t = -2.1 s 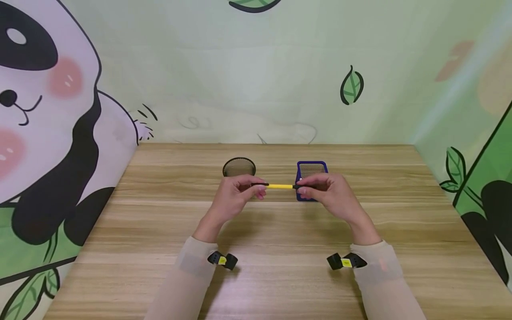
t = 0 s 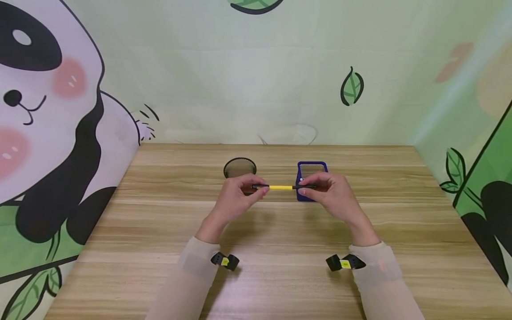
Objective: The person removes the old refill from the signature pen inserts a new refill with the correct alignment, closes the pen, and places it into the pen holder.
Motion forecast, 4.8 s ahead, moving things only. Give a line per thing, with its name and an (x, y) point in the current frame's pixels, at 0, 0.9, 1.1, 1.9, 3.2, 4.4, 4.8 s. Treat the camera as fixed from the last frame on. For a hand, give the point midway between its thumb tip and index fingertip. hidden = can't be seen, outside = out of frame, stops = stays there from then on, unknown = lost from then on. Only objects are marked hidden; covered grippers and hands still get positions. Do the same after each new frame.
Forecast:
yellow pen barrel: (274, 188) (273, 190) (272, 191) (273, 192) (268, 192) (257, 192) (256, 192)
black pen grip section: (303, 187) (300, 189) (300, 189) (298, 191) (300, 190) (310, 191) (312, 192)
left hand: (265, 186) (273, 190) (276, 190) (284, 190) (280, 191) (270, 191) (268, 191)

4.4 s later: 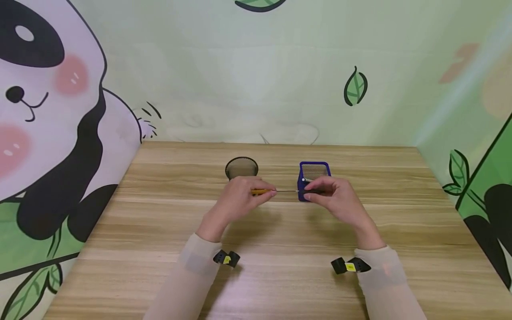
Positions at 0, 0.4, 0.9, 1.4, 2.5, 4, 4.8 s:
black pen grip section: (312, 191) (314, 192) (313, 193) (312, 195) (310, 198) (307, 206) (306, 209)
right hand: (299, 192) (300, 192) (299, 193) (299, 195) (298, 198) (299, 206) (299, 208)

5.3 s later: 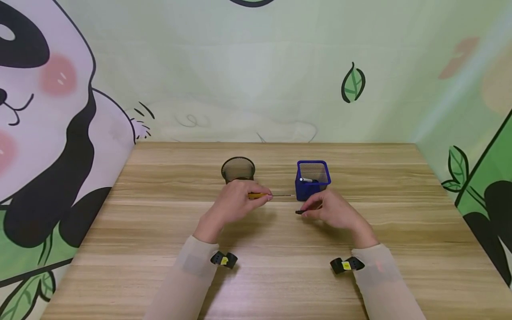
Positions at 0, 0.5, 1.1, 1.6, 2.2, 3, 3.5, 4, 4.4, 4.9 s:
right hand: (296, 210) (296, 211) (295, 213) (295, 213) (294, 213) (295, 206) (289, 198) stops

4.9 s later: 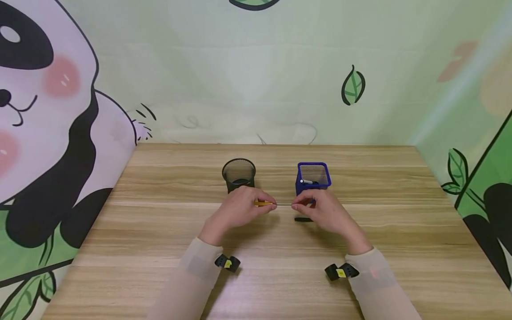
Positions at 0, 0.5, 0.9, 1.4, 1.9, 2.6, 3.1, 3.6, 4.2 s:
yellow pen barrel: (262, 204) (260, 203) (260, 203) (259, 202) (257, 202) (253, 200) stops
right hand: (287, 203) (288, 202) (289, 202) (290, 201) (292, 201) (295, 200) stops

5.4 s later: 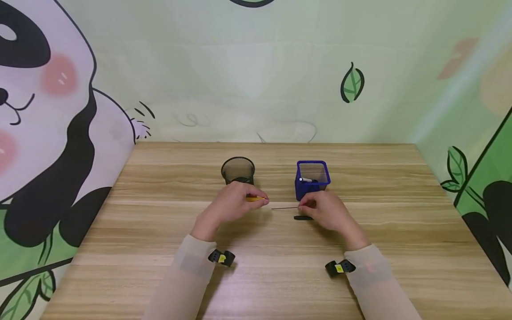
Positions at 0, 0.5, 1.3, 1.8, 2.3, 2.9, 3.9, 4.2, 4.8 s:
yellow pen barrel: (253, 199) (253, 199) (253, 199) (253, 200) (254, 200) (255, 202) (255, 208) (257, 209) (258, 211)
left hand: (265, 199) (265, 199) (265, 200) (265, 200) (265, 200) (265, 202) (263, 209) stops
right hand: (292, 205) (292, 206) (291, 206) (291, 206) (292, 205) (291, 205) (287, 201) (283, 199) (267, 190)

